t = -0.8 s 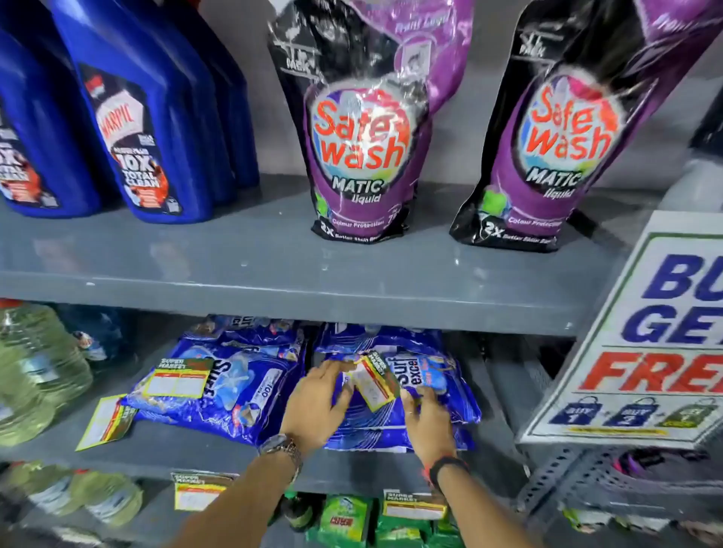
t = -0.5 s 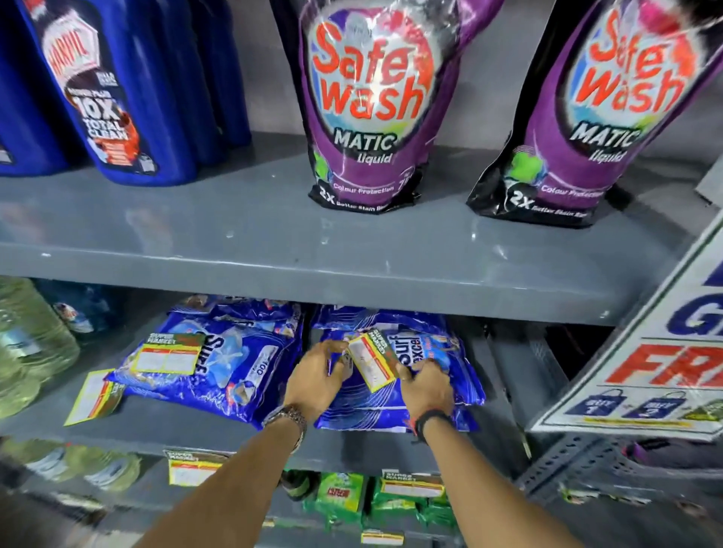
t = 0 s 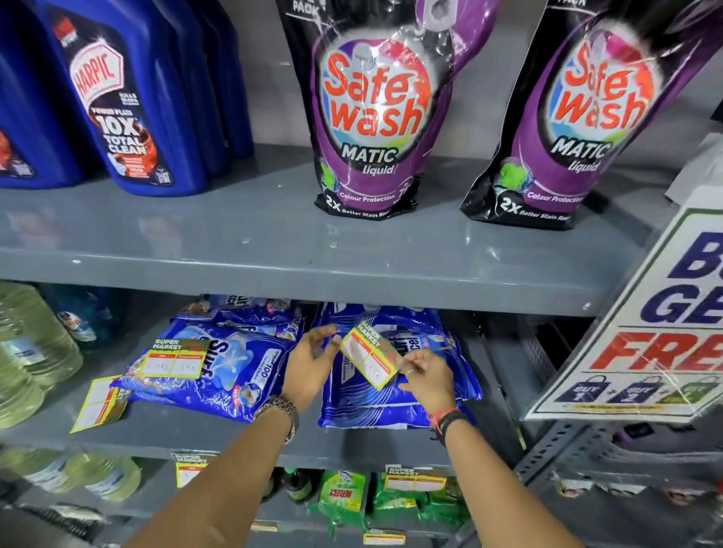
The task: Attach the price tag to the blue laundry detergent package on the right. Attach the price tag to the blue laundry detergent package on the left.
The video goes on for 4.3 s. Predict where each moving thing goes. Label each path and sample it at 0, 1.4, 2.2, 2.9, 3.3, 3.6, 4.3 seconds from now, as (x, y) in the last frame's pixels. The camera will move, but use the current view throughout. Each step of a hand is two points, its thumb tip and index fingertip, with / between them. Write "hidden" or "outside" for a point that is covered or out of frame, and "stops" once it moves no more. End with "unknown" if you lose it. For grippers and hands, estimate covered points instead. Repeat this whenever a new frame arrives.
yellow and green price tag: (371, 354) (459, 330) (437, 316) (447, 316) stops
left hand: (338, 339)/(335, 330) (427, 290)/(407, 287) (420, 284)/(417, 241) (353, 295)/(360, 246) (135, 379)/(145, 344) (91, 361)/(97, 347) (151, 347)/(151, 350)
right hand: (401, 362)/(403, 363) (513, 297)/(515, 297) (468, 287)/(486, 247) (543, 343)/(509, 263) (221, 399)/(203, 375) (180, 384)/(178, 368) (197, 345)/(213, 347)

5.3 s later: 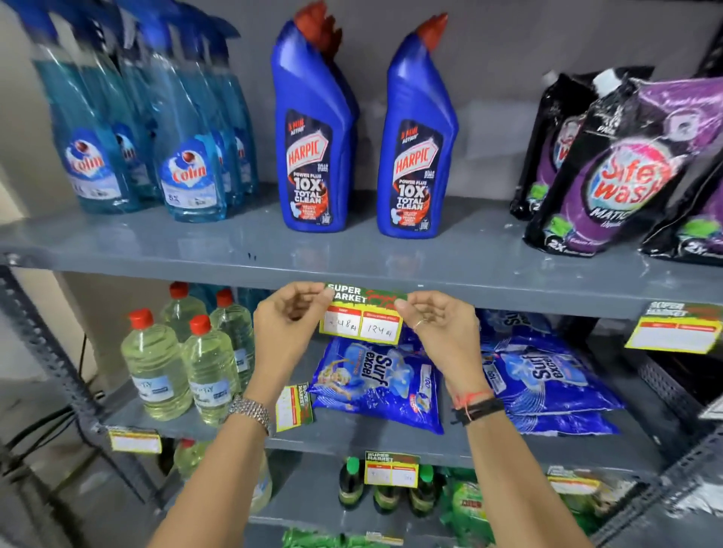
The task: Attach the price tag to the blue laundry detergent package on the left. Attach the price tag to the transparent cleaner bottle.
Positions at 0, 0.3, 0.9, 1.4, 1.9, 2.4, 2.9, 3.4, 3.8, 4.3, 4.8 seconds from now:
yellow and green price tag: (363, 315) (361, 303) (358, 301) (362, 301) stops
yellow and green price tag: (293, 407) (293, 407) (293, 407) (293, 407) (293, 407) (293, 407) (280, 403) (247, 377) (239, 364) (106, 319) (85, 284)
left hand: (331, 292)/(327, 291) (329, 282)/(323, 280) (345, 270)/(352, 258) (324, 274)/(343, 259) (264, 352)/(272, 328) (237, 400)/(247, 382) (205, 396)/(217, 384) (222, 354)/(230, 345) (213, 339)/(217, 337) (49, 296)/(59, 290) (36, 257)/(28, 258)
right hand: (397, 302)/(402, 300) (393, 283)/(400, 285) (365, 272)/(388, 245) (404, 283)/(386, 248) (377, 376)/(370, 356) (304, 410)/(311, 426) (295, 410)/(298, 420) (271, 364)/(272, 362) (260, 350)/(264, 347) (118, 295)/(122, 293) (91, 259)/(98, 261)

